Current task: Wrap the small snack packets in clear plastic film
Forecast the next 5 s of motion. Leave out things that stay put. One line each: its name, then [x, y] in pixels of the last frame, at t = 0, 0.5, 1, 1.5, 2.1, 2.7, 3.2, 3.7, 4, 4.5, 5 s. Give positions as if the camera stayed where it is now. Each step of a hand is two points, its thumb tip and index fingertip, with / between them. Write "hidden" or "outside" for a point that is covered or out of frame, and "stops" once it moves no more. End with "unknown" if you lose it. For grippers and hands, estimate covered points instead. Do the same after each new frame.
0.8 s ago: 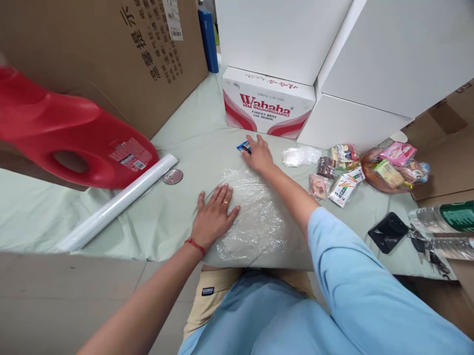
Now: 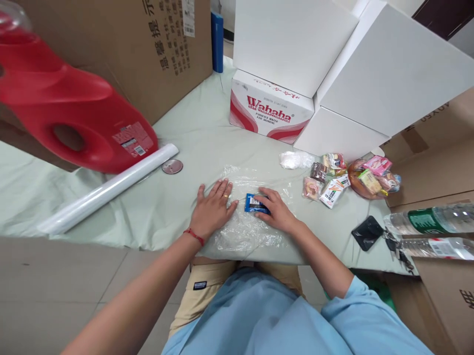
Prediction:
blue snack packet: [256, 204] [267, 202] [257, 205] [257, 205] [257, 205] [252, 200] stops
clear plastic film sheet: [252, 212] [252, 212] [252, 212] [252, 212] [252, 212] [252, 212] [252, 212] [255, 191] [252, 191] stops
left hand: [236, 201]/[235, 182] [235, 201]/[234, 184] [235, 201]/[234, 184] [235, 200]/[234, 183] [236, 200]/[234, 183] [236, 201]/[234, 183] [217, 232]/[231, 215] [221, 193]/[219, 198] [198, 177]/[198, 172] [246, 207]/[250, 199] [240, 196]/[220, 180]
right hand: [256, 213]/[252, 198] [273, 208]/[268, 199] [271, 202]/[269, 190] [289, 165]/[303, 157] [266, 193]/[259, 183] [257, 205]/[249, 195] [282, 247]/[280, 231] [281, 196]/[279, 199] [283, 182]/[282, 181] [253, 180]/[255, 166] [257, 182]/[255, 183]

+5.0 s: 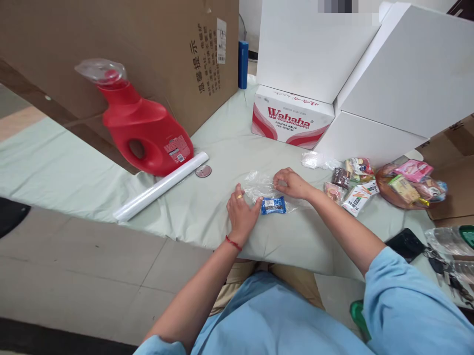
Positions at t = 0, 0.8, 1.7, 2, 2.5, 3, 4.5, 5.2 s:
blue snack packet: [273, 205] [266, 205] [268, 200] [269, 198] [259, 202] [267, 203] [276, 224] [277, 217]
clear plastic film sheet: [268, 194] [269, 202] [279, 202] [274, 199] [260, 202] [267, 203] [279, 225] [287, 218]
left hand: [259, 198]/[242, 183] [248, 195]/[250, 193] [276, 216]/[280, 205] [277, 218]/[280, 207] [269, 227]/[275, 215] [251, 233]/[259, 228] [270, 223]/[262, 210] [260, 209]/[258, 208]
right hand: [275, 185]/[274, 186] [275, 215]/[266, 199] [295, 205]/[296, 196] [282, 197]/[279, 196] [247, 206]/[257, 199] [269, 205]/[263, 203] [291, 217]/[288, 216] [321, 221]/[319, 223]

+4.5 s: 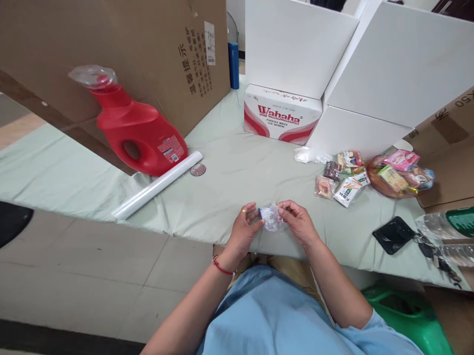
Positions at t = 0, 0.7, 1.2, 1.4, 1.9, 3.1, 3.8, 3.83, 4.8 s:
blue snack packet: [267, 216] [269, 210] [273, 212] [272, 211] [275, 211] [274, 211] [291, 207] [294, 205] [282, 193]
clear plastic film sheet: [270, 217] [279, 211] [278, 202] [277, 200] [273, 200] [282, 211] [274, 216] [274, 216] hidden
left hand: [262, 215]/[255, 204] [252, 203]/[251, 202] [246, 214]/[253, 216] [254, 204]/[256, 196] [245, 192]/[247, 195] [244, 203]/[255, 196] [246, 221]/[247, 224] [247, 224]/[246, 228] [248, 219]/[253, 217]
right hand: [280, 208]/[279, 208] [311, 212]/[310, 214] [304, 209]/[301, 210] [284, 213]/[281, 205] [291, 204]/[286, 203] [291, 210]/[285, 203] [291, 211]/[288, 201] [294, 209]/[292, 199] unknown

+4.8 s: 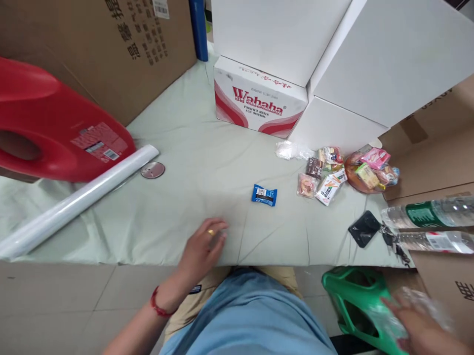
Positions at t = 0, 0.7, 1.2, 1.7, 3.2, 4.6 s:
clear plastic film sheet: [285, 150] [282, 146] [275, 205] [242, 225] [243, 237] [254, 225]
left hand: [225, 235]/[230, 230] [210, 235]/[216, 232] [229, 231]/[231, 228] [234, 234]/[229, 236] [238, 243]/[233, 245] [213, 230]/[206, 234]

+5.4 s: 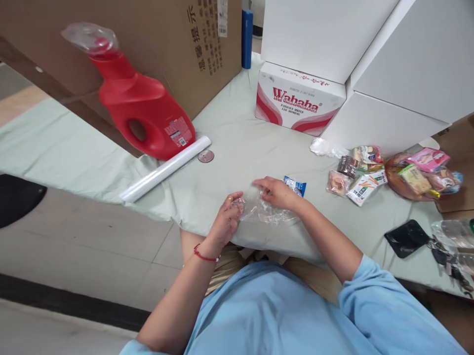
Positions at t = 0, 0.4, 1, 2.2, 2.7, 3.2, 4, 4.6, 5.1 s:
blue snack packet: [295, 186] [295, 186] [295, 186] [295, 186] [295, 186] [295, 186] [335, 183] [290, 192] [314, 181]
clear plastic film sheet: [265, 207] [250, 182] [272, 201] [271, 201] [274, 191] stops
left hand: [243, 210]/[242, 196] [223, 183]/[221, 190] [251, 214]/[258, 195] [248, 179]/[248, 189] [254, 181]/[255, 176] [259, 186]/[256, 172] [257, 186]/[256, 171] [252, 189]/[254, 177] [259, 197]/[256, 177]
right hand: [265, 194]/[254, 186] [291, 194]/[282, 195] [282, 203]/[275, 193] [287, 189]/[289, 192] [296, 184]/[300, 189] [314, 193]/[310, 184] [327, 192]/[334, 184] [294, 200]/[295, 189] [312, 188]/[316, 181]

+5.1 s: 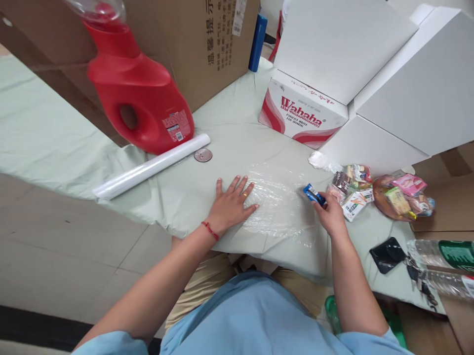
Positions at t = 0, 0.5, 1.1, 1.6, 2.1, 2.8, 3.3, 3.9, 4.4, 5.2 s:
blue snack packet: [315, 195] [279, 197] [282, 198] [284, 196] [285, 192] [288, 189] [290, 189] [291, 190] [292, 190] [289, 195]
clear plastic film sheet: [280, 202] [280, 202] [280, 202] [291, 200] [290, 199] [293, 194] [305, 193] [303, 192] [289, 199] [281, 199]
left hand: [257, 205]/[255, 184] [248, 201]/[240, 194] [248, 205]/[245, 201] [257, 198]/[249, 194] [255, 200]/[248, 194] [258, 175]/[254, 190] [278, 185]/[293, 180] [270, 185]/[256, 191] [256, 195]/[256, 186] [246, 213]/[252, 181]
right hand: [309, 200]/[312, 194] [282, 204]/[279, 192] [282, 204]/[280, 191] [283, 203]/[281, 190] [283, 200]/[283, 188] [285, 197]/[285, 186] [284, 197]/[285, 186] [285, 198]/[286, 187] [286, 199]/[286, 186] [284, 202]/[282, 189]

